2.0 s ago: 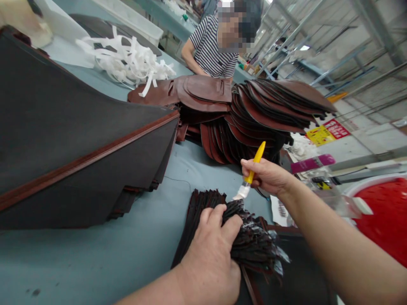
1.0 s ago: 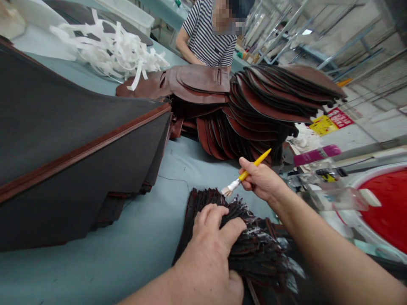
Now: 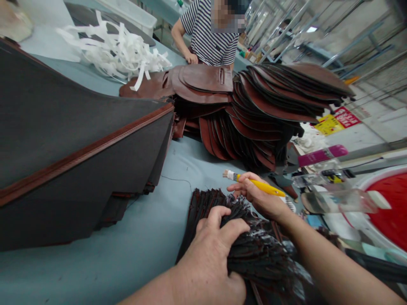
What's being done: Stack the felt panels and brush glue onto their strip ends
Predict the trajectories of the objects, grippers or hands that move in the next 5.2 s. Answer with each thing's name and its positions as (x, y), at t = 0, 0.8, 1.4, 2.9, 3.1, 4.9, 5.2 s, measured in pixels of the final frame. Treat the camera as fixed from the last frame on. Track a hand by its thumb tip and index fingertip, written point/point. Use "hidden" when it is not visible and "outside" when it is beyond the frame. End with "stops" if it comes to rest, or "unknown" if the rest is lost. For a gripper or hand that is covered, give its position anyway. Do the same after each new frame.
yellow-handled glue brush: (254, 184) (266, 172) (260, 172) (238, 180) (245, 176) outside outside
stack of black felt panels with brown strips: (273, 274) (273, 274) (273, 274) (273, 274) (273, 274) outside (274, 290)
left hand: (229, 278)/(251, 231) (244, 294)/(261, 244) (250, 296)/(264, 247) (242, 291)/(256, 242) (237, 288)/(256, 240) unknown
right hand: (242, 178)/(240, 181) (257, 167)/(263, 173) (256, 174)/(253, 172) (232, 162)/(234, 179) (237, 162)/(238, 178) outside outside

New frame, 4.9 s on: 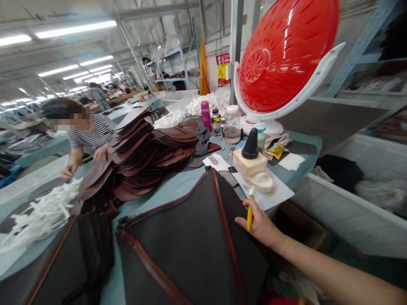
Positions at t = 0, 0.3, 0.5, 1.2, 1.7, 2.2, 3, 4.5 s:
yellow-handled glue brush: (250, 212) (240, 226) (238, 233) (240, 188) (233, 205) (233, 204) (239, 147) (227, 168)
stack of black felt panels with brown strips: (188, 250) (168, 252) (164, 246) (197, 210) (192, 217) (195, 216) (187, 233) (165, 230)
right hand: (237, 217)/(242, 205) (225, 230)/(234, 218) (223, 240)/(230, 224) (233, 192)/(231, 186) (230, 208)/(225, 204) (230, 209)/(225, 203) (230, 148)/(231, 153) (220, 178)/(220, 181)

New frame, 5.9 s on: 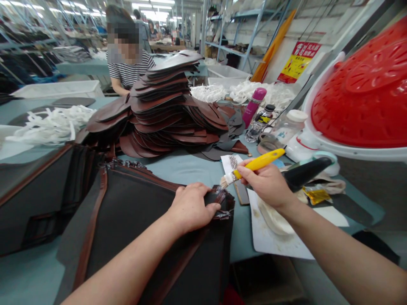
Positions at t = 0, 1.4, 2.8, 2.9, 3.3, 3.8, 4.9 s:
yellow-handled glue brush: (252, 167) (258, 175) (255, 175) (266, 178) (266, 173) (261, 168) (259, 169)
left hand: (219, 204)/(214, 193) (217, 201)/(220, 208) (212, 193)/(214, 196) (212, 193)/(211, 197) (214, 194)/(212, 201) unknown
right hand: (236, 168)/(236, 171) (247, 175)/(247, 176) (247, 179)/(243, 179) (253, 181)/(248, 181) (260, 174)/(254, 174) (246, 169)/(243, 172) (247, 175)/(244, 175)

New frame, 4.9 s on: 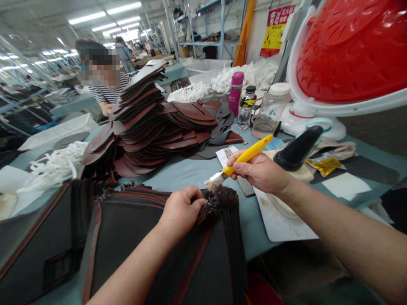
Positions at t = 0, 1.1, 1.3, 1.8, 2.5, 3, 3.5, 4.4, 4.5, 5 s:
yellow-handled glue brush: (240, 162) (230, 158) (233, 158) (232, 161) (234, 159) (239, 157) (236, 164) (234, 166) (241, 158) (244, 158)
left hand: (203, 200)/(201, 204) (203, 199)/(204, 198) (206, 195)/(203, 201) (208, 195)/(202, 200) (201, 200)/(214, 198) (204, 195)/(206, 198) (210, 192)/(204, 196) (207, 198)/(213, 199) (209, 196)/(211, 198) (212, 191)/(207, 196)
right hand: (229, 172)/(227, 172) (221, 163)/(221, 166) (222, 160)/(224, 163) (224, 162)/(225, 165) (225, 165)/(224, 168) (228, 160)/(228, 163) (226, 164)/(228, 167) (228, 169)/(226, 172) (231, 162)/(230, 165) (235, 160)/(235, 163)

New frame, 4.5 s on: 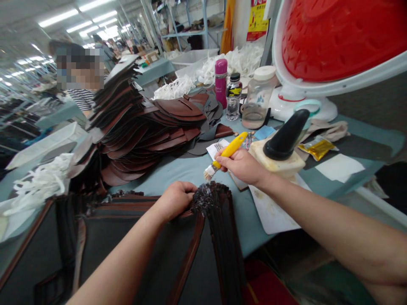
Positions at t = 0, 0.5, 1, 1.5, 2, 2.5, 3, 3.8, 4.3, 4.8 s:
yellow-handled glue brush: (226, 155) (227, 156) (221, 169) (216, 169) (220, 163) (229, 157) (238, 156) (230, 168) (238, 159) (227, 169)
left hand: (197, 199)/(200, 200) (198, 194)/(194, 199) (197, 201)/(202, 200) (195, 201)/(200, 200) (198, 197)/(195, 197) (203, 194)/(203, 196) (208, 198)/(215, 195) (205, 195)/(201, 197) (202, 198)/(202, 197) (202, 203)/(213, 199)
right hand: (215, 161)/(215, 164) (217, 159)/(219, 162) (214, 170)/(214, 173) (210, 174)/(210, 177) (212, 166)/(213, 168) (220, 161)/(220, 163) (226, 163)/(225, 166) (223, 168)/(222, 171) (226, 162)/(225, 165) (219, 174)/(217, 178)

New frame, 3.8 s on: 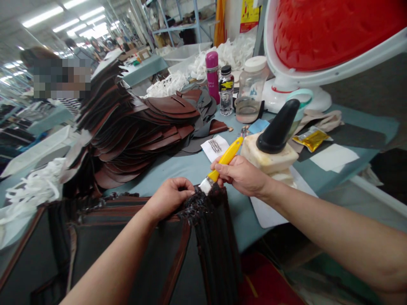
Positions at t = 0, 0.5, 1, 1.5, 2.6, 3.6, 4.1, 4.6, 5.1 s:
yellow-handled glue brush: (221, 165) (229, 155) (219, 166) (220, 172) (231, 158) (241, 163) (236, 167) (236, 178) (236, 174)
left hand: (197, 194)/(194, 195) (196, 197)/(196, 195) (195, 202)/(207, 197) (194, 202)/(204, 197) unknown
right hand: (213, 165)/(214, 168) (217, 159)/(217, 162) (210, 172)/(209, 176) (214, 175)/(213, 179) (219, 165)/(219, 167) (228, 169)/(225, 170) (223, 176)/(223, 176) (231, 177)/(229, 180) (229, 178)/(228, 181)

